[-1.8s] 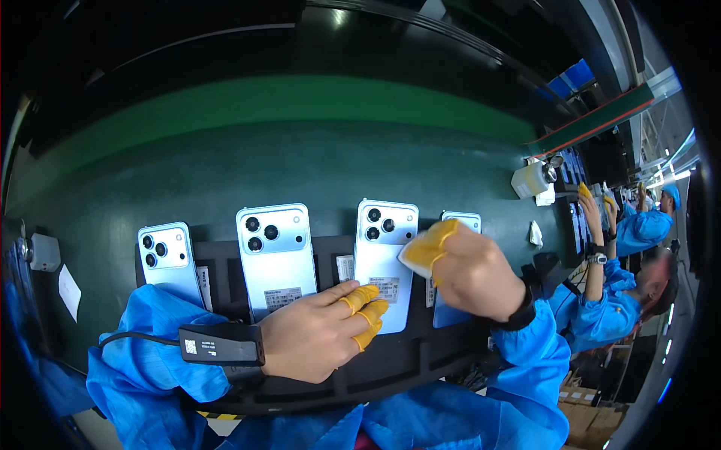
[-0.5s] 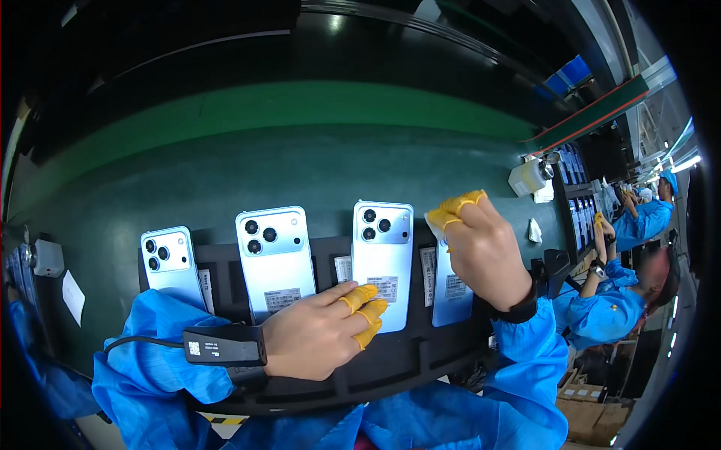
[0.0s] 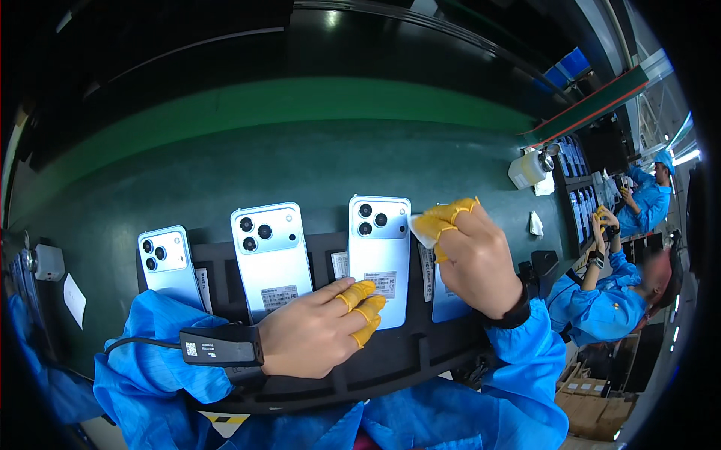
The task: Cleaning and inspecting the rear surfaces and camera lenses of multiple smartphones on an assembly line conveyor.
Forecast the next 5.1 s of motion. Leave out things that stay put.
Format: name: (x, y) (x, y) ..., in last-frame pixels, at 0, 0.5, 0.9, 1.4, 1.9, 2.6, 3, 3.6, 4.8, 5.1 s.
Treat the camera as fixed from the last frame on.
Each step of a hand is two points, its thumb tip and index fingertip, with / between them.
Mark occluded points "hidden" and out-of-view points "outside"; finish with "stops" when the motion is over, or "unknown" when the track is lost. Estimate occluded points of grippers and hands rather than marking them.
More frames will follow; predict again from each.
small folded white wipe: (422, 231) (389, 257) (404, 242) (406, 229) (415, 232) (334, 221) (365, 237) (320, 223) (348, 232) (372, 230)
left hand: (350, 338)/(369, 321) (351, 337)/(371, 322) (344, 340)/(364, 321) (351, 336)/(374, 321) (391, 321)/(420, 291) (339, 352)/(365, 323) (342, 351)/(367, 323) (342, 350)/(361, 329) (347, 347)/(369, 322) (349, 348)/(370, 323)
right hand: (441, 247)/(432, 234) (411, 261)/(396, 254) (421, 265)/(414, 256) (425, 244)/(416, 236) (451, 239)/(441, 235) (372, 240)/(346, 221) (398, 256)/(377, 231) (356, 262)/(346, 249) (389, 259)/(372, 245) (403, 263)/(377, 245)

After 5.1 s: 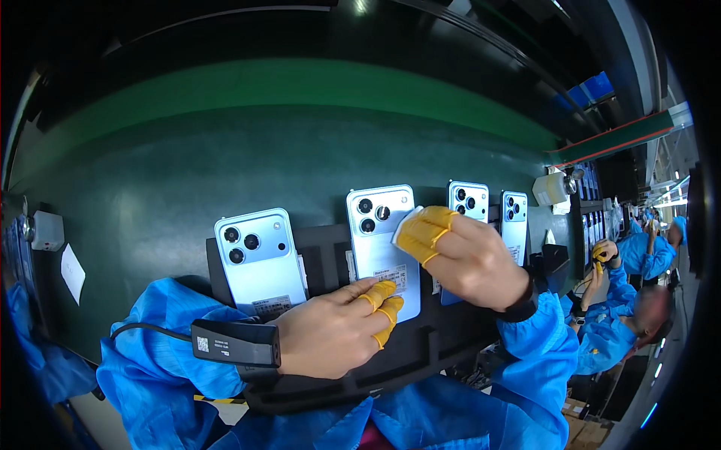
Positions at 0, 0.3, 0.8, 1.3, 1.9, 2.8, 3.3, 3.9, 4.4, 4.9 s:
small folded white wipe: (404, 229) (365, 235) (381, 244) (377, 224) (417, 192) (436, 215) (399, 244) (380, 238) (470, 224) (326, 255)
left hand: (363, 344)/(386, 322) (360, 347)/(378, 328) (362, 343)/(386, 323) (363, 344)/(386, 322) (368, 342)/(391, 320) (365, 340)/(382, 321) (363, 339)/(385, 321) (366, 339)/(383, 322) (368, 336)/(385, 319) (290, 352)/(316, 324)
right hand: (430, 267)/(409, 246) (407, 275)/(387, 255) (413, 275)/(400, 261) (401, 245)/(401, 239) (444, 210)/(437, 200) (453, 227)/(448, 218) (429, 269)/(412, 247) (418, 261)/(405, 250) (492, 243)/(489, 240) (366, 271)/(341, 253)

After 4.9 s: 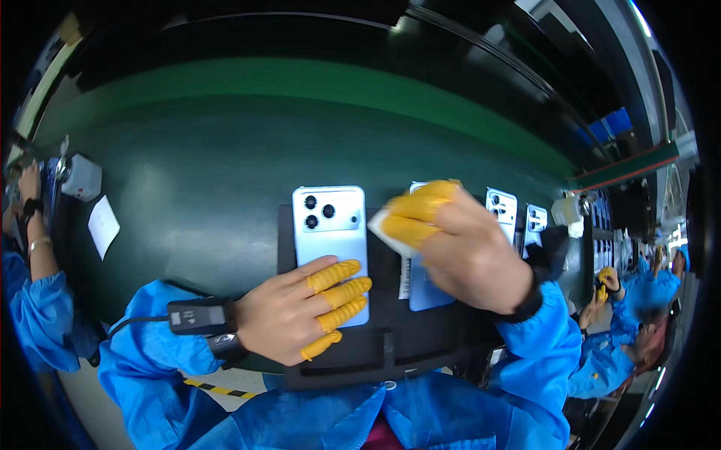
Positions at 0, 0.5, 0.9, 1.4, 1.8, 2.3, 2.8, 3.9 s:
small folded white wipe: (386, 232) (353, 231) (362, 244) (375, 214) (315, 232) (321, 195) hidden (387, 220)
left hand: (325, 329)/(355, 304) (325, 337)/(361, 304) (329, 336)/(365, 303) (328, 334)/(371, 305) (329, 337)/(367, 307) (334, 332)/(366, 304) (332, 332)/(371, 305) (323, 331)/(364, 306)
right hand: (416, 250)/(401, 230) (389, 249)/(374, 232) (402, 266)/(376, 245) (412, 228)/(403, 218) (357, 247)/(339, 234) (363, 201)/(344, 191) (397, 191)/(383, 182) (416, 237)/(409, 228)

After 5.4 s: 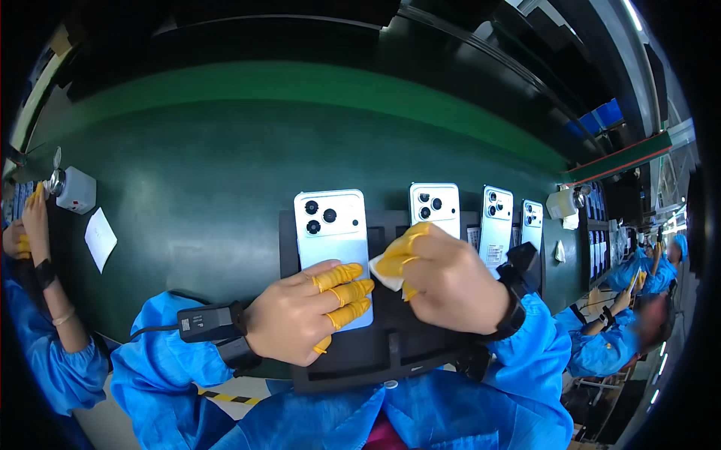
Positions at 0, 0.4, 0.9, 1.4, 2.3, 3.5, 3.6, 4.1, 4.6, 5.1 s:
small folded white wipe: (384, 272) (524, 249) (543, 222) (550, 227) stops
larger white cleaning cloth: hidden hidden hidden (617, 20) (570, 206) (497, 230) (498, 231) (502, 247) (492, 249) (497, 265)
left hand: (319, 329)/(363, 309) (302, 329)/(349, 310) (305, 362)/(331, 343) (258, 354)/(269, 335) (334, 357)/(319, 304) (450, 349)/(466, 321) (451, 349)/(467, 321) (453, 347)/(466, 320) (453, 346)/(465, 321) (432, 340)/(449, 313)
right hand: (412, 283)/(402, 277) (529, 262)/(530, 255) (541, 230)/(540, 215) (661, 119)/(661, 96) (581, 208)/(576, 196) (504, 257)/(505, 239) (504, 259)/(504, 240) (508, 270)/(509, 249) (499, 277)/(502, 261) (508, 286)/(507, 268)

